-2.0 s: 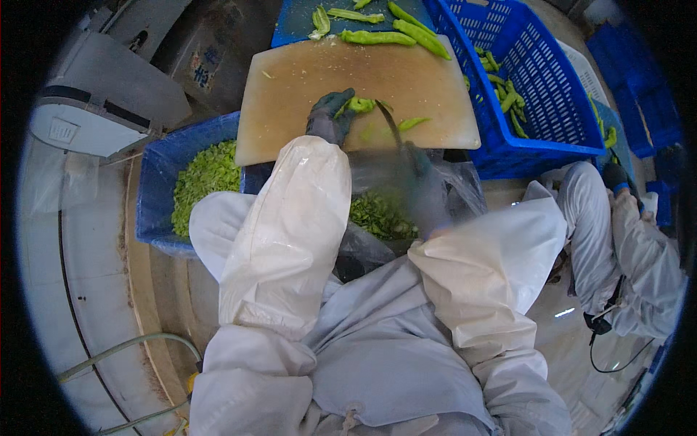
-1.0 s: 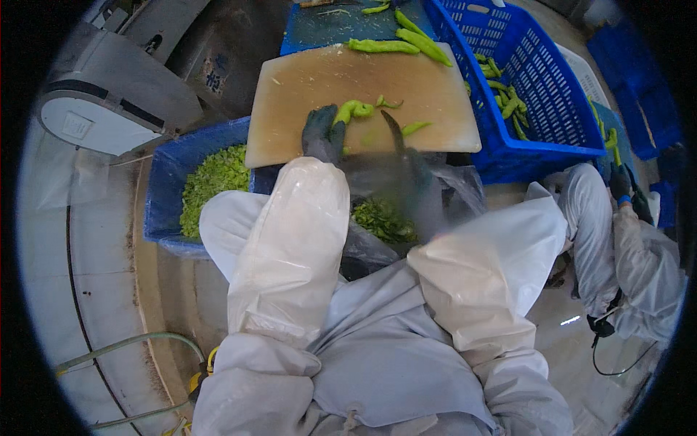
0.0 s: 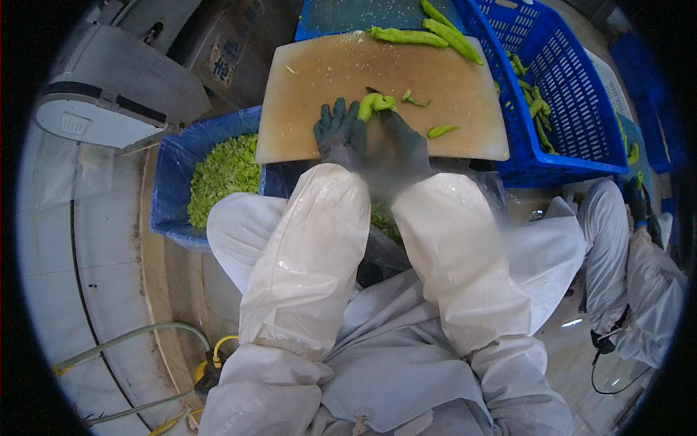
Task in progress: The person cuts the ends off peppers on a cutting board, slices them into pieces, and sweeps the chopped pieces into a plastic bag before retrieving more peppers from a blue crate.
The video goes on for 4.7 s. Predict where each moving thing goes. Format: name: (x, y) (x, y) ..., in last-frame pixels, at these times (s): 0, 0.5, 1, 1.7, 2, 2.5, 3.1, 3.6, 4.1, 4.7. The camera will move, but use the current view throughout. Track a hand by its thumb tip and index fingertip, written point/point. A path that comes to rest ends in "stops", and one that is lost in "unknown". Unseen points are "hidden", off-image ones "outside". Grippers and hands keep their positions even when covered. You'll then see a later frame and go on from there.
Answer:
curved dark-bladed knife: (386, 107) hidden hidden (441, 171) (441, 173) (445, 164) (488, 166) (467, 165) (442, 144) (421, 134)
twisted green pepper: (369, 105) (367, 107) (359, 104) (339, 41) (340, 25) (377, 14) stops
long green pepper: (454, 40) (454, 40) (454, 40) (454, 40) (454, 40) (427, 24) (431, 101) (362, 117) (374, 112) (370, 112)
left hand: (359, 124)/(354, 104) (355, 123)/(349, 103) (361, 123)/(343, 102) (345, 69)/(342, 69) (357, 26)/(352, 24) (446, 41)/(443, 34) (401, 131)/(402, 120) (339, 126)/(337, 112) (381, 122)/(392, 105) (373, 121)/(390, 109)
right hand: (378, 127)/(376, 117) (365, 152)/(362, 139) (429, 209)/(428, 190) (451, 199)/(440, 196) (451, 199)/(444, 189) (446, 203)/(443, 190) (478, 199)/(479, 186) (465, 194)/(460, 190) (447, 175)/(451, 160) (429, 153)/(432, 144)

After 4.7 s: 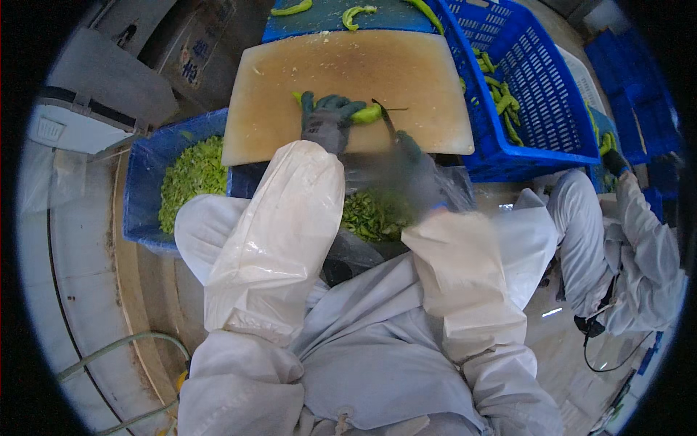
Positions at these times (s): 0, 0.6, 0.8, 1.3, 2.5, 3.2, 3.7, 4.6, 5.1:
curved dark-bladed knife: (391, 131) (406, 168) (405, 158) (369, 142) (367, 145) (377, 114) (345, 93) (397, 135) (428, 165)
long green pepper: (341, 110) (332, 82) (320, 104) (311, 119) (321, 113) (341, 110) (339, 114) (355, 109) (344, 104)
left hand: (343, 119)/(360, 107) (340, 95)/(334, 77) (320, 100)/(307, 82) (315, 116)/(305, 107) (321, 108)/(305, 94) (340, 116)/(324, 97) (341, 118)/(327, 97) (342, 117)/(328, 95) (353, 133)/(327, 107)
right hand: (399, 150)/(402, 141) (406, 197)/(414, 182) (411, 195)/(417, 181) (376, 182)/(384, 162) (383, 182)/(393, 161) (384, 135)/(386, 126) (352, 109)/(351, 94) (387, 183)/(380, 167) (439, 189)/(430, 187)

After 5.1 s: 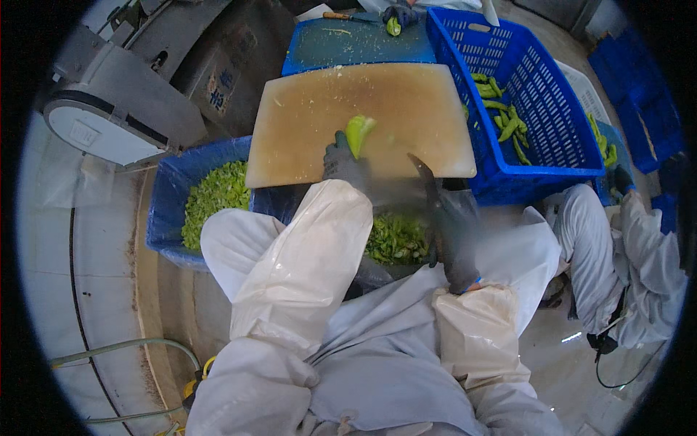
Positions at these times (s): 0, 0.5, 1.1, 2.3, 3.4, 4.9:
curved dark-bladed knife: (430, 187) (445, 171) (414, 160) (413, 107) (388, 113) (391, 107)
long green pepper: (357, 134) (345, 57) (316, 70) (316, 70) hidden hidden
left hand: (365, 160)/(341, 136) (323, 46)/(319, 42) (243, 235)/(243, 230) (221, 178)/(220, 174) (258, 185)/(253, 182) (270, 220)/(260, 213)
right hand: (440, 209)/(433, 207) (456, 229)/(453, 218) (423, 185)/(426, 175) (412, 139)/(422, 127) (390, 139)/(396, 131) (390, 132)/(401, 126)

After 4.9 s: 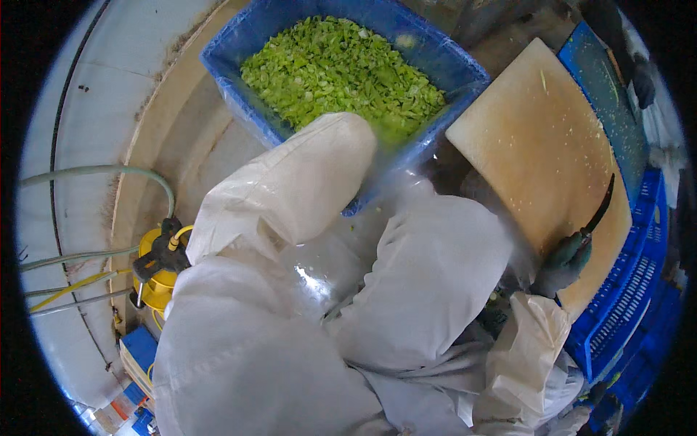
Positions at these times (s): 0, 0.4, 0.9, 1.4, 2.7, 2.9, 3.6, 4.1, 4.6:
curved dark-bladed knife: (596, 218) (593, 216) (585, 206) (593, 221) (593, 219) (586, 203) (594, 213) stops
left hand: (365, 132)/(357, 113) (387, 122)/(391, 108) (387, 99)/(375, 87) (391, 104)/(380, 97) (349, 111)/(341, 97) (344, 133)/(335, 113) (367, 99)/(369, 102) (367, 103)/(370, 101) (344, 82)/(348, 86)

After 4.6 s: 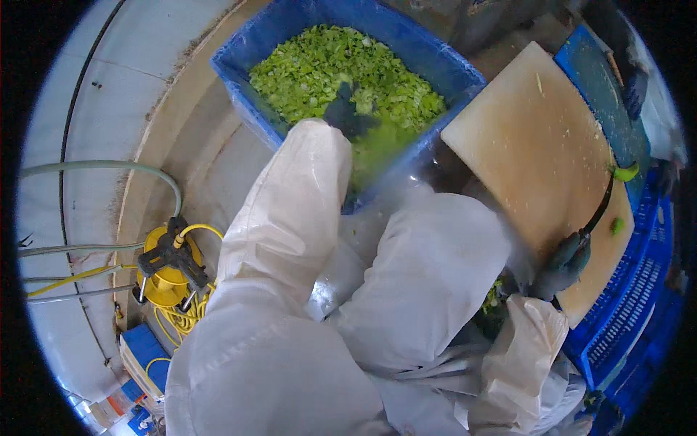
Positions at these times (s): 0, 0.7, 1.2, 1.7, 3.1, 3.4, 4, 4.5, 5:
curved dark-bladed knife: (596, 218) (593, 210) (596, 217) (588, 218) (571, 307) (574, 336) (569, 333) (560, 331) (571, 348)
curved light-green pepper: hidden hidden hidden hidden hidden hidden (633, 299) (632, 264) (601, 290)
left hand: (356, 89)/(361, 92) (323, 109)/(313, 95) (376, 159)/(381, 137) (363, 135)/(363, 123) (480, 269)/(491, 264) (481, 271)/(491, 264) (516, 273)/(522, 265) (603, 243)/(615, 246) (556, 272)/(563, 272)
right hand: (576, 239)/(582, 235) (574, 232)/(577, 228) (576, 238)/(582, 234) (569, 239)/(578, 236) (543, 323)/(551, 321) (551, 352)/(555, 345) (541, 355)/(549, 346) (539, 348)/(538, 340) (554, 358)/(555, 352)

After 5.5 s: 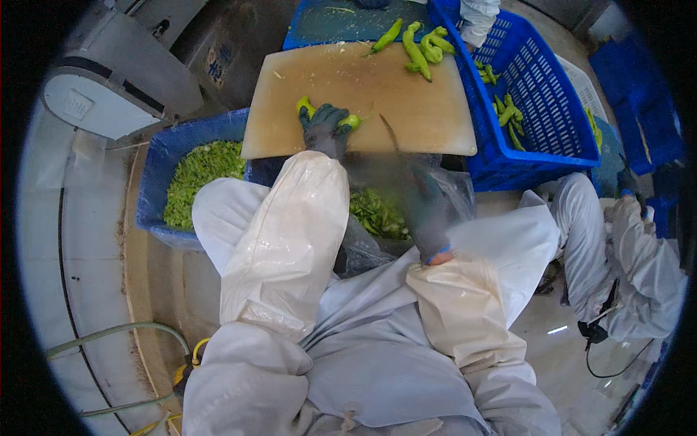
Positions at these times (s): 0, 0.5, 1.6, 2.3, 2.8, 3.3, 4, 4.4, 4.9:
curved dark-bladed knife: (394, 145) (371, 141) hidden (394, 136) (386, 135) (413, 131) (375, 116) (383, 105) hidden
curved light-green pepper: (327, 116) (320, 115) (316, 107) (348, 111) (354, 108) (363, 99) (343, 105) (371, 102) (359, 105)
left hand: (350, 126)/(346, 114) (350, 129)/(349, 116) (314, 117)/(307, 102) (344, 120)/(338, 109) (352, 122)/(344, 112) (356, 116)/(350, 99) (335, 125)/(331, 108) (361, 120)/(358, 102) (348, 123)/(344, 105)
right hand: (406, 181)/(409, 171) (377, 160)/(380, 152) (395, 203)/(401, 187) (396, 161)/(403, 151) (382, 155)/(390, 148) (414, 158)/(414, 149) (378, 136)/(368, 139) (375, 130)/(381, 113) (361, 163)/(360, 153)

